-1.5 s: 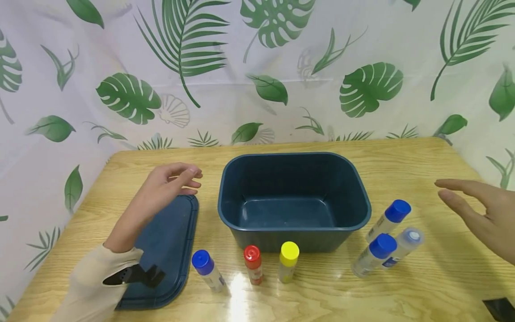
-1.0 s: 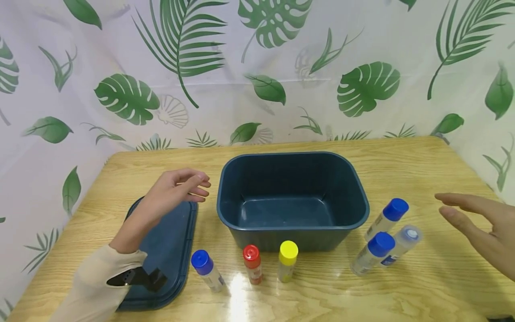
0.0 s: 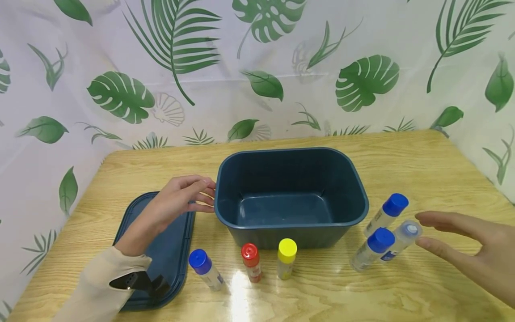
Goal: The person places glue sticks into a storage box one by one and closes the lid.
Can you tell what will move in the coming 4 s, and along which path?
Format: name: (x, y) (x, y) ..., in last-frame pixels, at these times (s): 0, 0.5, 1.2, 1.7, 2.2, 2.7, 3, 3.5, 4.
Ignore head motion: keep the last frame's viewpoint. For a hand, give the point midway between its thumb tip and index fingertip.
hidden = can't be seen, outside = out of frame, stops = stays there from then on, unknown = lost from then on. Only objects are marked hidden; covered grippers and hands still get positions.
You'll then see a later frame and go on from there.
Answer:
clear-capped glue stick: (400, 241) (400, 241) (400, 242) (400, 242) (400, 241) (403, 240) (404, 238) (409, 235) (410, 232)
left hand: (226, 183) (227, 185) (227, 189) (226, 194) stops
right hand: (415, 220) (407, 229) (401, 233) (397, 231) (399, 229) (402, 227) (404, 226) (408, 220) (409, 217)

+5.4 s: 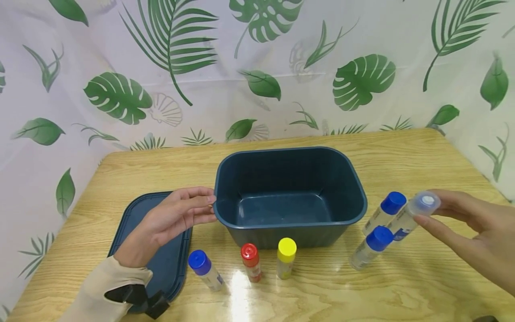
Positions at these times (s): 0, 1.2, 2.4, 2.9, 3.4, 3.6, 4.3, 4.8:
clear-capped glue stick: (413, 217) (408, 206) (401, 174) (387, 163) (363, 162) (357, 163) (333, 168) (325, 171)
right hand: (413, 204) (410, 192) (404, 160) (389, 154) (369, 154) (362, 155) (338, 157) (329, 160)

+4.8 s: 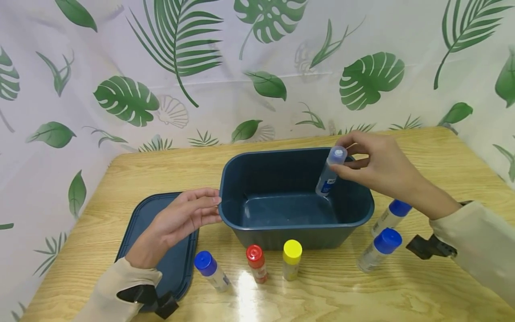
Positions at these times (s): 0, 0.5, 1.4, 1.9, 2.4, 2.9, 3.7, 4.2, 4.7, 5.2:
clear-capped glue stick: (331, 172) (324, 175) (319, 185) stops
right hand: (335, 161) (326, 166) (321, 175) (322, 175) (322, 171) (329, 163) (389, 168) (408, 183) (405, 203) (399, 204)

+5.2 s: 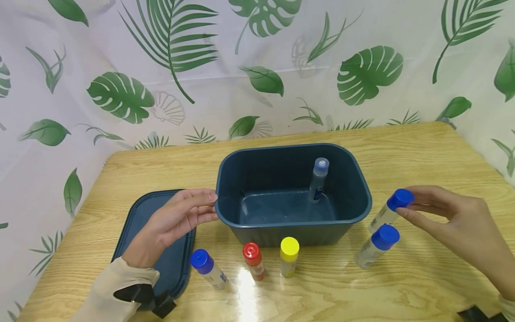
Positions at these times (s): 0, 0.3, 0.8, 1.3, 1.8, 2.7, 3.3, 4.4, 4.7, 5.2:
blue-capped glue stick: (391, 211) (391, 211) (391, 211) (392, 210) (393, 208) (396, 203) (398, 197) (405, 185) (404, 182) (403, 180)
right hand: (397, 200) (395, 198) (397, 197) (397, 196) (398, 195) (401, 189) (405, 183) (411, 169) (410, 166) (408, 163)

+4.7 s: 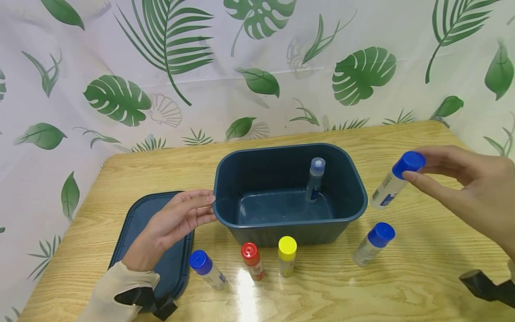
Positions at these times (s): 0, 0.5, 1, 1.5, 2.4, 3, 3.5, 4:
blue-capped glue stick: (398, 180) (396, 177) (396, 172) (394, 168) (395, 154) (388, 149) (382, 149) (374, 150)
right hand: (404, 164) (401, 162) (401, 158) (399, 153) (402, 140) (395, 136) (390, 136) (381, 142)

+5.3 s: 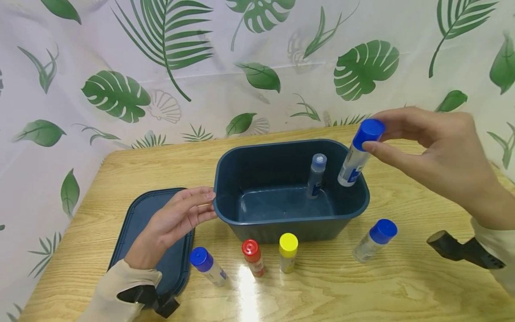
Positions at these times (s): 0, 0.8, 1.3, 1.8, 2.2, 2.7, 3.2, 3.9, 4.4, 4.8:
blue-capped glue stick: (360, 152) (349, 162) (345, 167) (339, 172) (335, 175) (330, 180) (328, 184) (324, 187) (323, 188) (317, 189)
right hand: (367, 144) (355, 152) (350, 158) (344, 162) (338, 165) (334, 170) (332, 174) (324, 177) stops

